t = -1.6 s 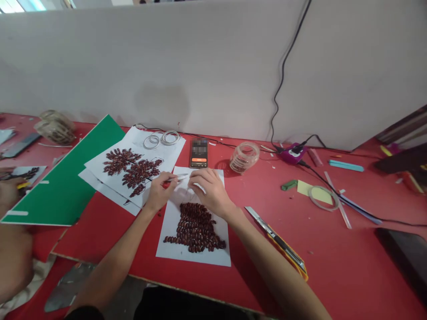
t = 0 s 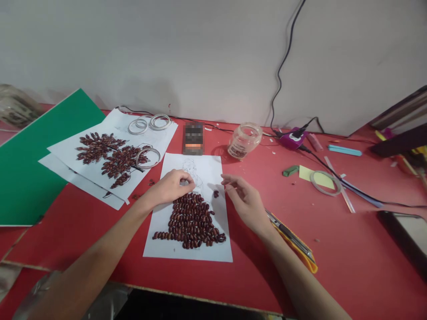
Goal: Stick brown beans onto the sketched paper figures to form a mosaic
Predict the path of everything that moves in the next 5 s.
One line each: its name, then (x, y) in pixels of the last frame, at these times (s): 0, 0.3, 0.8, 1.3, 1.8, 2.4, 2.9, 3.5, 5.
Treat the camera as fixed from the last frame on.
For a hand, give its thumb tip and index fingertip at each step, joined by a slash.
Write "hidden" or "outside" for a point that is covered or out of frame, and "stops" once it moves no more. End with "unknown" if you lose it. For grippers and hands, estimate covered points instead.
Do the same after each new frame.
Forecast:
thin white tape roll: (148, 157) (148, 157) (148, 157) (148, 157) (148, 157) (148, 157) (148, 157) (148, 155) (193, 184)
left hand: (194, 184)/(193, 189) (198, 184)/(195, 189) (202, 188)/(201, 190) (201, 189)/(201, 190) (201, 187)/(200, 191) (202, 187)/(201, 189) (196, 175)/(196, 176) (154, 164)/(156, 167) (199, 191)/(198, 200)
right hand: (228, 184)/(222, 177) (223, 185)/(219, 181) (224, 186)/(219, 181) (226, 192)/(215, 189) (218, 202)/(204, 195) (216, 202)/(202, 197) (221, 201)/(203, 198) (215, 190)/(203, 183) (205, 194)/(202, 191)

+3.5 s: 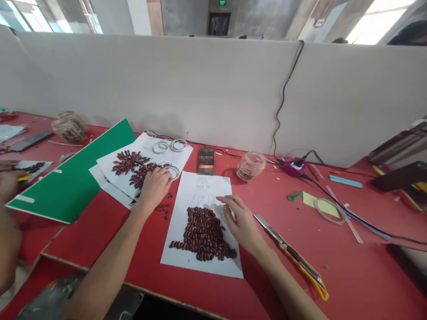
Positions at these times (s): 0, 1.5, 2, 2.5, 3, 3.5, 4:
thin white tape roll: (169, 172) (209, 200) (209, 203) (165, 174) stops
left hand: (173, 181)/(174, 183) (212, 206)/(211, 215) (212, 207)/(213, 215) (177, 180)/(179, 177) (215, 196)/(215, 199) (209, 199)/(206, 201) (209, 202)/(207, 203)
right hand: (226, 206)/(216, 200) (218, 209)/(215, 206) (219, 208)/(214, 208) (228, 209)/(224, 198) (224, 213)/(217, 198) (235, 201)/(236, 188) (233, 202)/(230, 194)

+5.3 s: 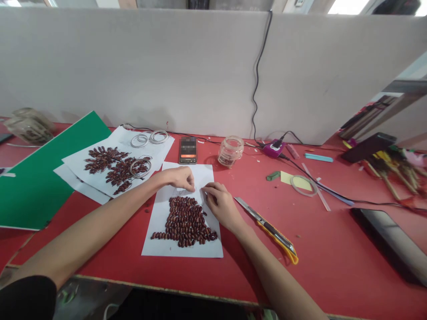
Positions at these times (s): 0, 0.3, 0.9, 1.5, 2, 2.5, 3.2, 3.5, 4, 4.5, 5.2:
paper with sketched figure and bean dress: (185, 211) (185, 211) (185, 211) (185, 211) (185, 211) (185, 211) (185, 211) (185, 211) (187, 211) (183, 209) (182, 182)
left hand: (192, 192)/(190, 192) (192, 191)/(190, 192) (192, 191)/(191, 192) (191, 192)/(191, 192) (190, 182)/(187, 180) (193, 189)/(194, 174) (154, 167)/(158, 168) (156, 158)/(161, 171) (162, 190)/(168, 192) (159, 212)/(168, 208) (177, 225)/(189, 209)
right hand: (210, 195)/(198, 192) (209, 195)/(198, 191) (209, 194)/(198, 191) (207, 202)/(191, 197) (207, 200)/(193, 199) (200, 188)/(195, 175) (201, 187)/(200, 174) (203, 188)/(201, 176) (206, 193)/(203, 180) (173, 253)/(170, 216) (195, 197)/(191, 202)

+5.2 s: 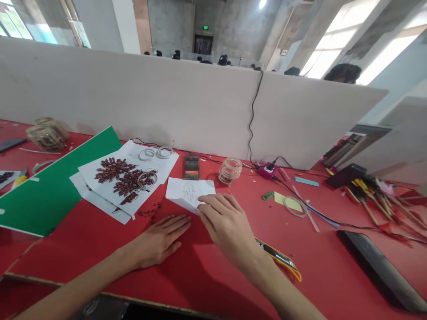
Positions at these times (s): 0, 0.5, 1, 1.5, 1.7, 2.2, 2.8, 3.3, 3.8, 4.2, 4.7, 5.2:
paper with sketched figure and bean dress: (189, 196) (189, 204) (192, 210) (192, 228) stops
yellow and black utility knife: (272, 253) (272, 253) (272, 253) (272, 253) (272, 253) (272, 253) (272, 253) (272, 253) (272, 253) (267, 228) (224, 216) (222, 220)
right hand: (202, 209)/(199, 214) (197, 225)/(189, 225) (197, 233)/(190, 235) (221, 243)/(216, 234) (258, 243)/(255, 232) (236, 225)/(234, 216) (209, 214)/(196, 205) (215, 217)/(200, 211) (264, 219)/(259, 208) (263, 237)/(263, 232) (222, 223)/(219, 221) (222, 226)/(219, 225)

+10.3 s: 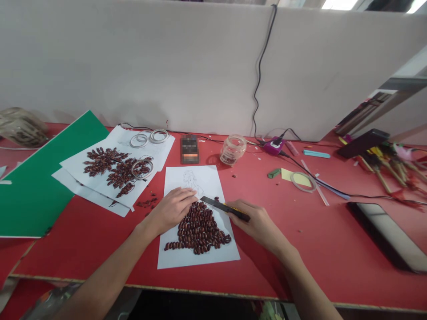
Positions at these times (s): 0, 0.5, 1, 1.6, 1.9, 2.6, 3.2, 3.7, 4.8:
left hand: (191, 203)/(199, 200) (190, 203)/(199, 201) (191, 203)/(199, 201) (190, 204)/(199, 201) (191, 204)/(199, 201) (191, 204)/(199, 201) (198, 196)/(197, 200) (194, 198)/(194, 202) unknown

